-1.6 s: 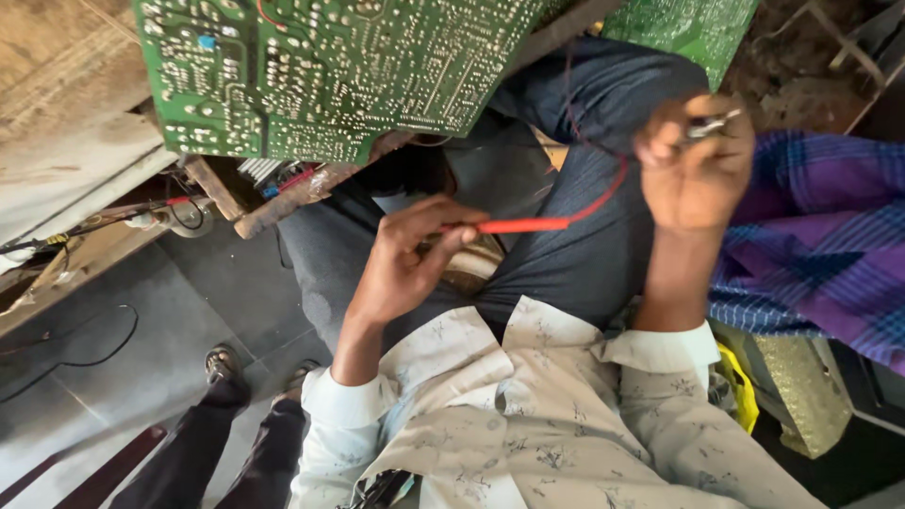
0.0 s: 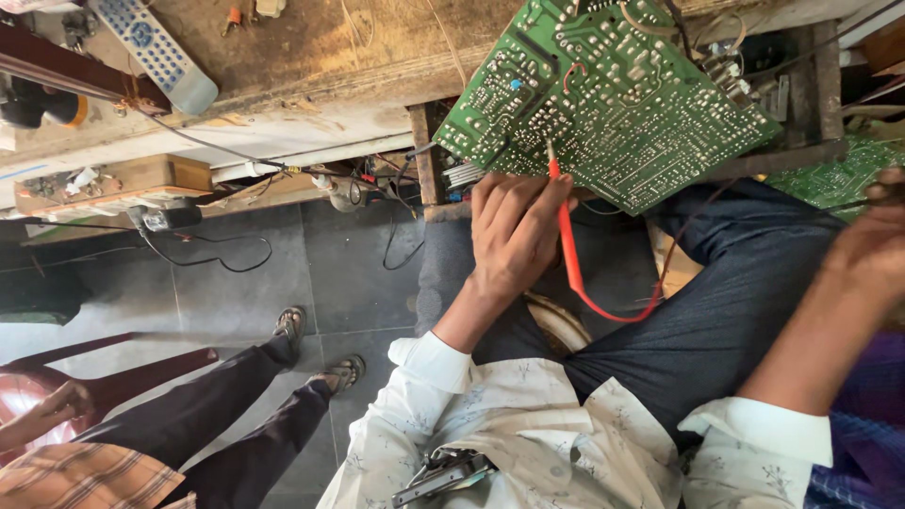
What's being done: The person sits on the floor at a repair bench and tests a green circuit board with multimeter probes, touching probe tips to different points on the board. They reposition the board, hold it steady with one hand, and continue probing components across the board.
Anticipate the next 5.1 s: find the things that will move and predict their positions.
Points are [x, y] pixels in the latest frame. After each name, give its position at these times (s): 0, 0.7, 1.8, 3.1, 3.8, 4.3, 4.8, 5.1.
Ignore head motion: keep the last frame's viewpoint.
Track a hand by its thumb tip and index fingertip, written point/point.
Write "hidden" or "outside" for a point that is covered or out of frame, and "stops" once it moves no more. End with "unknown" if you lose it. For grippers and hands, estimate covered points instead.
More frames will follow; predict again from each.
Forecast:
red multimeter probe: [563, 215] [548, 204] [549, 200] [531, 206] [535, 202] [536, 201] [537, 202] [552, 199]
black two-pin plug: [888, 194] [879, 192] hidden outside outside outside outside outside
left hand: [567, 203]/[562, 182] [561, 188]/[558, 163] [564, 184]/[560, 161] [544, 186]/[544, 170] [546, 182]/[547, 164] [547, 182]/[547, 161] [552, 183]/[552, 162] [565, 183]/[562, 159]
right hand: outside [893, 185]/[892, 173] outside outside outside outside outside outside

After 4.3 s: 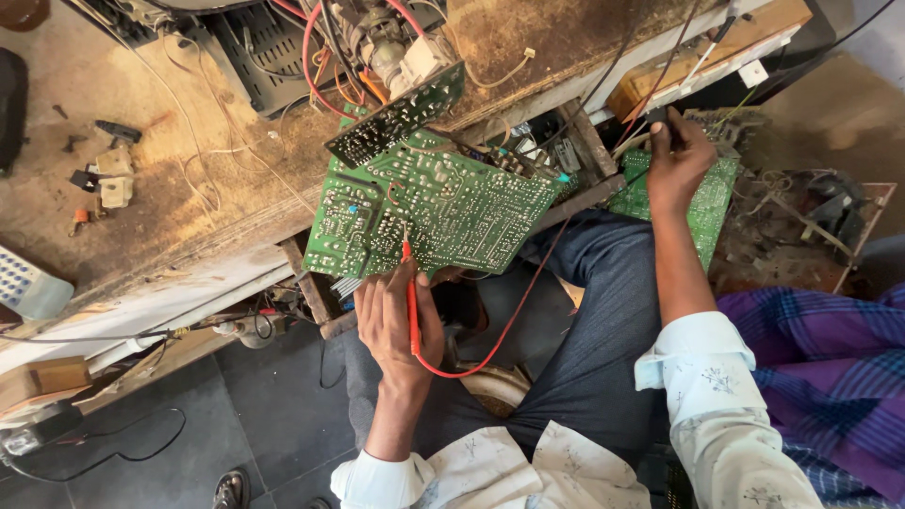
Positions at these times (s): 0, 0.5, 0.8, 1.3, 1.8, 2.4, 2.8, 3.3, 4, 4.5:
red multimeter probe: [412, 294] [413, 295] [424, 289] [430, 280] [434, 279] [436, 277] [442, 274] stops
black two-pin plug: [660, 119] [662, 119] [676, 118] [680, 111] [684, 107] [684, 107] stops
left hand: [417, 274]/[408, 259] [421, 274]/[412, 259] [431, 271]/[418, 255] [436, 267]/[422, 249] [440, 266]/[425, 247] [442, 265]/[428, 243] [450, 267]/[432, 241] stops
right hand: [658, 123]/[669, 114] [659, 122]/[673, 113] [664, 121]/[676, 104] [675, 125]/[684, 102] [676, 126]/[690, 101] [675, 119]/[691, 101] [680, 117]/[696, 98] [682, 113]/[693, 97] [685, 114]/[696, 97] [685, 115]/[700, 97]

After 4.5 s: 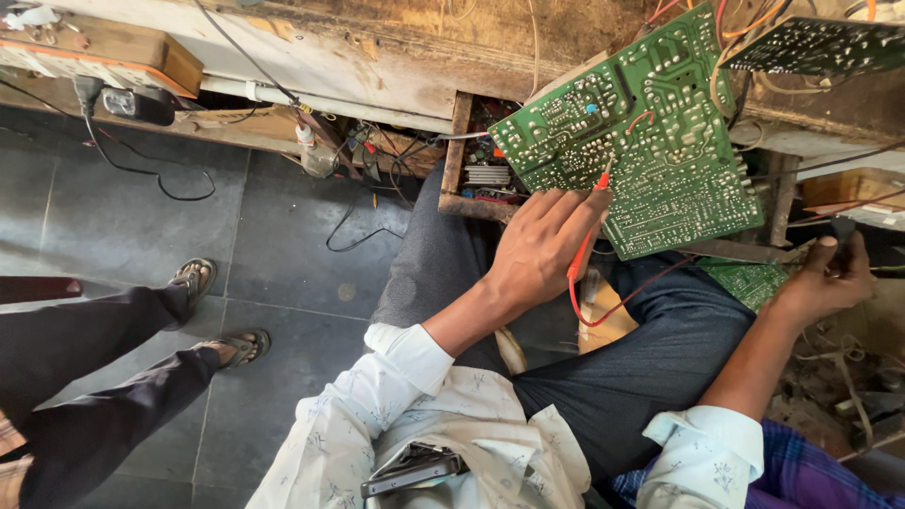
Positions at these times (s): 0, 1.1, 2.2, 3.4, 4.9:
large green circuit board: [639, 147] [639, 147] [639, 147] [639, 147] [641, 120]
red multimeter probe: [588, 225] [589, 225] [582, 222] [491, 233] [497, 171]
black two-pin plug: [841, 232] [841, 232] [836, 232] [852, 231] [777, 265]
left hand: [597, 223]/[606, 189] [595, 226]/[607, 187] [589, 227]/[601, 190] [525, 232]/[518, 204] [545, 178]/[519, 148]
right hand: [830, 237]/[854, 231] [828, 237]/[843, 228] [830, 237]/[844, 233] [859, 241]/[859, 238] [747, 253]/[764, 248]

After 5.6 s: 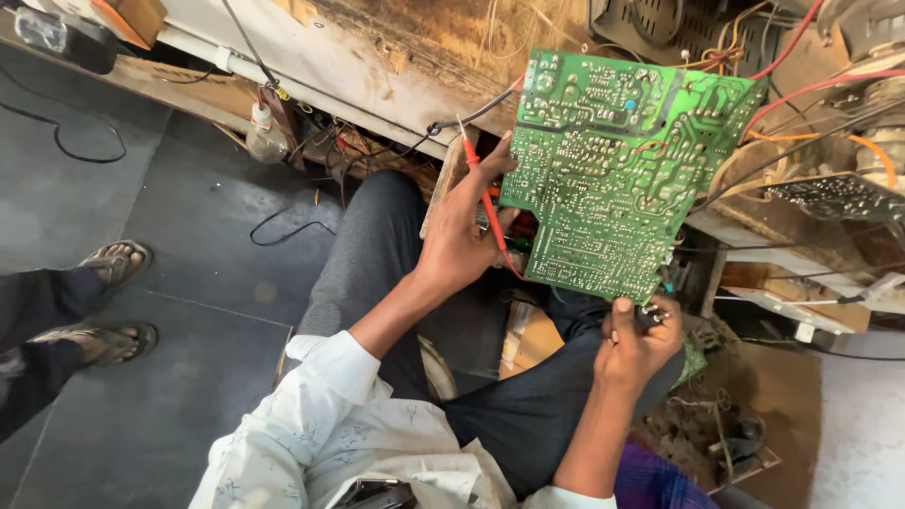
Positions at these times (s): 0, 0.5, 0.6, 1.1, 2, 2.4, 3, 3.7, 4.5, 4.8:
red multimeter probe: [482, 191] [476, 194] [474, 196] [454, 210] [463, 246] [463, 247] [462, 249] [429, 260] [549, 250] [551, 244]
black two-pin plug: [648, 317] [644, 317] [645, 319] [691, 337] [793, 377] [780, 344] [764, 335] [717, 320] [722, 312] [722, 312]
left hand: [513, 218]/[510, 164] [511, 213]/[497, 165] [509, 214]/[494, 166] [497, 217]/[479, 180] [497, 257]/[483, 213] [496, 264]/[472, 206] [489, 268]/[466, 205] [442, 249]/[418, 203] [559, 241]/[574, 214] [561, 234]/[575, 207]
right hand: [623, 299]/[640, 302] [625, 303]/[635, 301] [626, 305]/[636, 301] [679, 328]/[694, 312] [798, 364]/[803, 361] [785, 325]/[799, 333] [753, 318]/[776, 319] [727, 323]/[737, 320] [718, 313]/[734, 314] [718, 314]/[734, 315]

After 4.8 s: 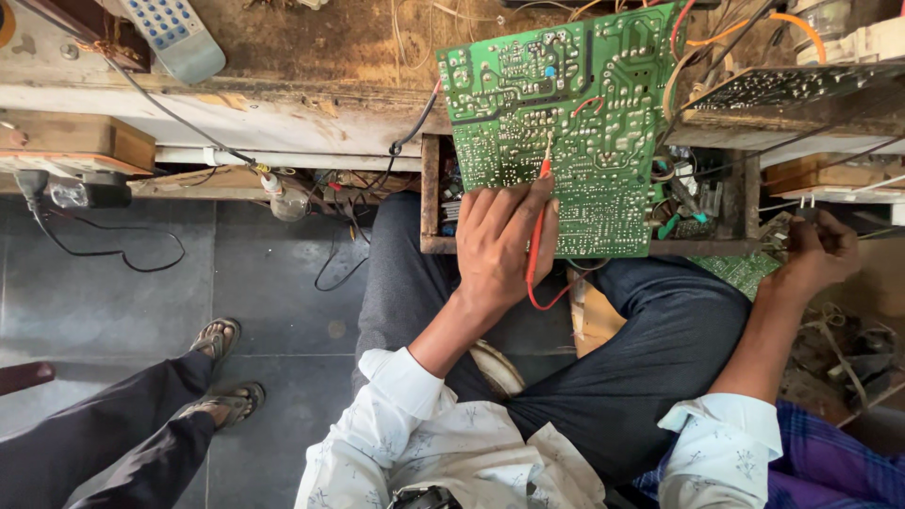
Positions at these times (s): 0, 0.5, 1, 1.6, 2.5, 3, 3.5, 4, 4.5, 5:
red multimeter probe: [539, 219] [538, 220] [524, 221] [520, 223] [524, 224] [538, 223] stops
black two-pin plug: [806, 218] [805, 218] [795, 224] [793, 218] [797, 216] [812, 221] [820, 217] stops
left hand: [548, 205]/[549, 176] [547, 206]/[545, 176] [534, 204]/[536, 177] [531, 206]/[529, 178] [534, 203]/[534, 176] [548, 206]/[547, 175] stops
right hand: [801, 221]/[821, 217] [804, 220]/[819, 214] [784, 219]/[810, 214] [782, 211]/[806, 208] [783, 210]/[809, 207] [796, 209]/[823, 206] [804, 210]/[833, 205] stops

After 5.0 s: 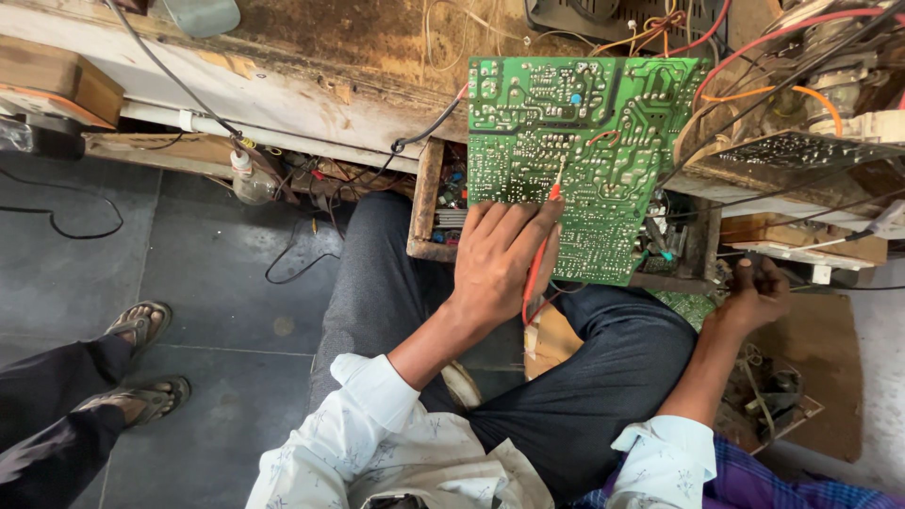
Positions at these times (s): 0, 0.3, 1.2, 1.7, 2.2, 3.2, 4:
red multimeter probe: [542, 245] [518, 264] [454, 256] stops
left hand: [553, 230]/[560, 199] [532, 250]/[532, 226] [473, 243]/[448, 230] stops
right hand: [744, 262]/[763, 261] [745, 263]/[762, 262] [761, 261]/[758, 260] [759, 262]/[757, 263] [761, 261]/[758, 260] [764, 261]/[760, 257] [769, 262]/[764, 247]

